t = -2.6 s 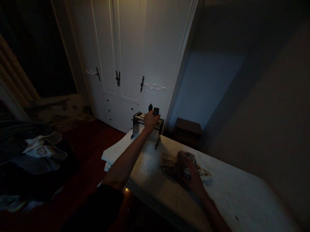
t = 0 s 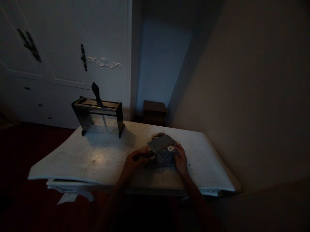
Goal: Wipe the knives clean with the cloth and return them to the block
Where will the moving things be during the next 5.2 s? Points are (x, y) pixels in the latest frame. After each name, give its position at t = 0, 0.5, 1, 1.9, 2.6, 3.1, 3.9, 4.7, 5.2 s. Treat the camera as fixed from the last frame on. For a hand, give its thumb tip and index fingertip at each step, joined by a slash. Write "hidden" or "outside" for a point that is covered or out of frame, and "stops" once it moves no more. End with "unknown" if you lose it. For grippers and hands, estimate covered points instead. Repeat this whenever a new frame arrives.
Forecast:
black-handled cleaver: (156, 146) (158, 144) (160, 131) (158, 130) (159, 130) (157, 134) stops
patterned gray and beige cloth: (165, 157) (166, 157) (167, 153) (171, 147) (166, 153) (165, 149) (168, 149) (165, 152) (165, 154)
left hand: (148, 159)/(146, 153) (156, 160)/(156, 157) (158, 144)/(154, 143) (156, 144)/(154, 144) (155, 147)/(153, 142) (157, 147)/(155, 142) (157, 147)/(155, 143) (156, 148)/(153, 144) (156, 149)/(153, 145)
right hand: (175, 153)/(172, 147) (176, 151)/(174, 146) (180, 140)/(178, 139) (181, 122)/(182, 125) (156, 134)/(155, 132) (164, 131)/(168, 123) (172, 128)/(179, 122) (161, 136)/(165, 125) (160, 136)/(160, 126)

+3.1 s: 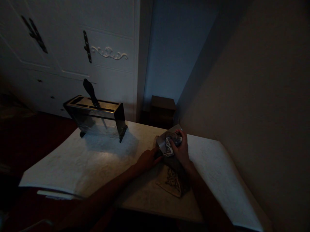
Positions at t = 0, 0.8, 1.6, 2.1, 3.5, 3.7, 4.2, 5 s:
black-handled cleaver: (164, 141) (164, 142) (162, 140) (164, 140) (164, 142) (169, 137) (172, 136) (164, 143)
patterned gray and beige cloth: (172, 165) (176, 163) (172, 168) (171, 171) (174, 168) (172, 170) (172, 170) (173, 167)
right hand: (172, 140)/(178, 130) (182, 137)/(191, 129) (168, 144)/(174, 132) (167, 145)/(167, 133) (173, 141)/(172, 135) (167, 146)/(165, 138) (166, 147)/(163, 137) (175, 140)/(183, 129)

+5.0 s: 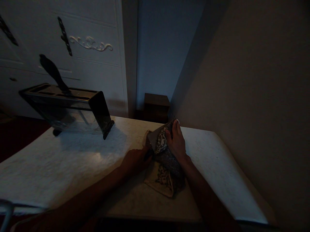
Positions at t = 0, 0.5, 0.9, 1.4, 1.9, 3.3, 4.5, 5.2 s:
black-handled cleaver: (155, 137) (155, 135) (159, 132) (160, 130) (156, 134) (152, 125) (159, 138) (158, 135)
patterned gray and beige cloth: (165, 162) (165, 162) (163, 164) (162, 169) (163, 165) (159, 169) (176, 159) (175, 158)
left hand: (150, 156)/(148, 150) (150, 155)/(147, 150) (150, 155)/(148, 149) (150, 156)/(146, 151) (150, 157)/(149, 148) (149, 148)/(148, 141) (151, 155)/(152, 154) (150, 152)/(152, 149)
right hand: (166, 131)/(174, 119) (168, 131)/(178, 122) (158, 139)/(160, 124) (153, 148)/(146, 137) (159, 138)/(163, 122) (155, 140)/(157, 133) (185, 127)/(185, 122) (181, 130)/(181, 127)

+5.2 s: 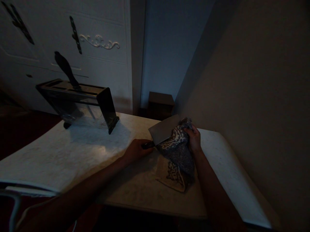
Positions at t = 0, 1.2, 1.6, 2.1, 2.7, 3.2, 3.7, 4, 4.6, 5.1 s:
black-handled cleaver: (161, 133) (164, 135) (162, 132) (155, 123) (157, 126) (159, 125) (153, 119) (153, 121) (160, 126) (159, 126)
patterned gray and beige cloth: (177, 156) (181, 158) (180, 158) (176, 158) (169, 164) (165, 173) (166, 172) (165, 172) (166, 175) (167, 175)
left hand: (152, 148)/(154, 146) (152, 151)/(154, 148) (152, 148)/(152, 146) (150, 141)/(148, 139) (151, 147)/(149, 141) (150, 147)/(148, 143) (150, 140)/(149, 137) (151, 141)/(149, 138) (152, 147)/(152, 141) (153, 146)/(152, 140)
right hand: (184, 128)/(184, 125) (190, 128)/(188, 126) (188, 128)/(187, 127) (179, 128)/(177, 127) (166, 133)/(167, 130) (155, 145)/(151, 139) (160, 142)/(160, 137) (158, 138)/(165, 129) (156, 144)/(152, 138) (159, 144)/(154, 142)

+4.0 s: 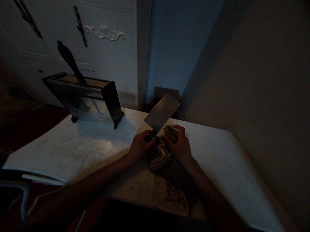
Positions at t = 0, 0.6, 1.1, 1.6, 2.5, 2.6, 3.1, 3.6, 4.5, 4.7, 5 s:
black-handled cleaver: (159, 117) (166, 123) (165, 123) (159, 115) (169, 117) (170, 121) (170, 123) (162, 117) (169, 121) (167, 119) (163, 115)
patterned gray and beige cloth: (171, 170) (172, 173) (173, 174) (172, 172) (170, 171) (170, 171) (169, 175) (168, 175) (164, 175) (162, 175) (161, 172)
left hand: (156, 138)/(154, 134) (157, 144)/(157, 137) (158, 143)/(157, 137) (161, 141)/(152, 132) (151, 128)/(155, 140) (150, 128)/(155, 143) (152, 130)/(152, 144) (148, 125)/(154, 134) (154, 129)/(155, 141) unknown
right hand: (164, 136)/(172, 126) (162, 141)/(157, 135) (165, 142)/(160, 139) (165, 138)/(163, 133) (165, 138)/(165, 131) (163, 140)/(161, 131) (160, 142)/(155, 135) (161, 139)/(161, 133) (163, 140)/(163, 137) (163, 140)/(162, 136) (165, 139)/(163, 131)

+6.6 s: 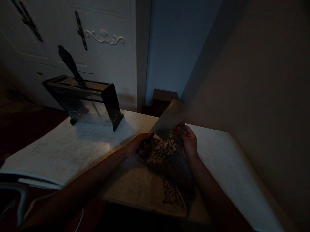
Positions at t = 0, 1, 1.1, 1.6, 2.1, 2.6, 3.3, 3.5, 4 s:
black-handled cleaver: (166, 124) (161, 125) (159, 124) (159, 120) (165, 123) (169, 123) (157, 117) (159, 121) (173, 128)
patterned gray and beige cloth: (172, 165) (174, 161) (174, 161) (172, 162) (168, 169) (167, 169) (166, 163) (167, 162) (167, 172)
left hand: (154, 132)/(151, 143) (150, 135)/(147, 139) (149, 135)/(145, 139) (147, 125)/(149, 138) (150, 129)/(150, 145) (151, 131)/(151, 145) (146, 125)/(147, 138) (148, 127)/(147, 139) (156, 135)/(153, 146)
right hand: (177, 128)/(179, 125) (190, 125)/(189, 125) (190, 125)/(190, 125) (186, 127)/(191, 121) (166, 140)/(164, 131) (162, 141)/(154, 134) (172, 134)/(169, 127) (176, 133)/(176, 122) (161, 141)/(155, 135)

